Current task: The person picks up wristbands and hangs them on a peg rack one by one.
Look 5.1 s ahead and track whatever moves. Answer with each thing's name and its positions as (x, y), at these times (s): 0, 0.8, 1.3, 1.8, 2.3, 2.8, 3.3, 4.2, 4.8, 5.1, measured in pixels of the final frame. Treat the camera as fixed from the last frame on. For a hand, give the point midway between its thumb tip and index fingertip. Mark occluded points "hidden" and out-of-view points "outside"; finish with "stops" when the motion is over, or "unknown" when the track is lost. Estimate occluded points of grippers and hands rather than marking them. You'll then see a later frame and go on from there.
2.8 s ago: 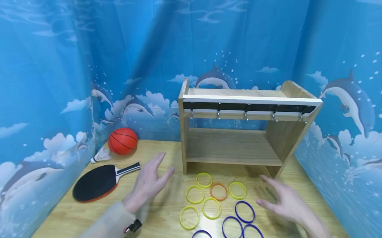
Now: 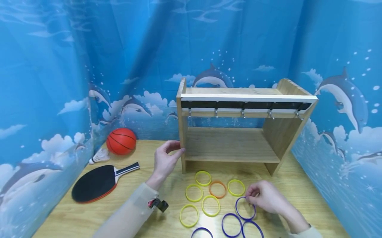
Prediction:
blue wristband: (245, 208) (234, 187) (223, 166) (213, 149) (199, 133) (188, 123) stops
right hand: (246, 201) (239, 180) (231, 162) (223, 146) (210, 132) (200, 124) (198, 123) (200, 130) (221, 153) (228, 172)

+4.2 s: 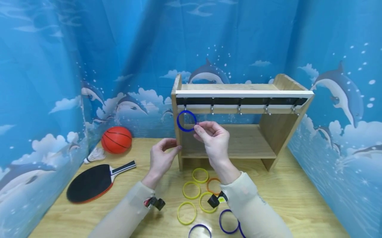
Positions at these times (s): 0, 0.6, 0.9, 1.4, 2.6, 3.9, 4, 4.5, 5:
yellow wristband: (232, 184) (232, 184) (232, 184) (233, 184) (235, 187) (201, 161) (198, 157) (192, 134) (186, 124)
right hand: (196, 127) (218, 150) (225, 169) (236, 179) (238, 181) (209, 155) (207, 151) (204, 129) (200, 122)

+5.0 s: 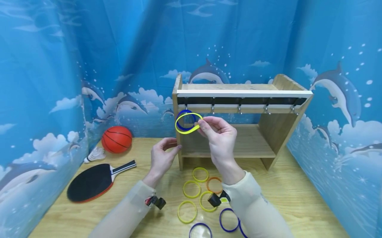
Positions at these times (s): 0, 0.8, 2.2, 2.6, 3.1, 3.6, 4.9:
right hand: (201, 121) (198, 119) (192, 128) (192, 126) (192, 126) (193, 130) (219, 197)

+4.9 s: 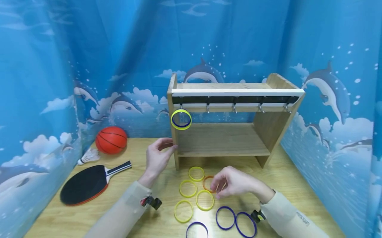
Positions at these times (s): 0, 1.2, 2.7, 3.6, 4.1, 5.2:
blue wristband: (226, 218) (226, 218) (208, 193) (206, 126) (210, 119) (211, 121)
right hand: (215, 196) (221, 211) (209, 183) (218, 122) (221, 119) (218, 128)

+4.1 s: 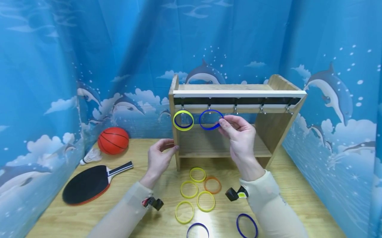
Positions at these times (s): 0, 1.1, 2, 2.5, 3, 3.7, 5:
blue wristband: (247, 226) (247, 226) (247, 226) (247, 226) (247, 226) (247, 226) (242, 206)
right hand: (222, 120) (219, 129) (226, 151) (234, 186) (245, 212) (244, 218) (242, 197)

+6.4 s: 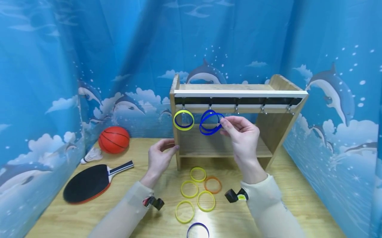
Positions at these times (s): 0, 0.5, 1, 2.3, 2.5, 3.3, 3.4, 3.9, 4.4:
right hand: (222, 120) (220, 117) (218, 120) (210, 134) (208, 143) (214, 182) stops

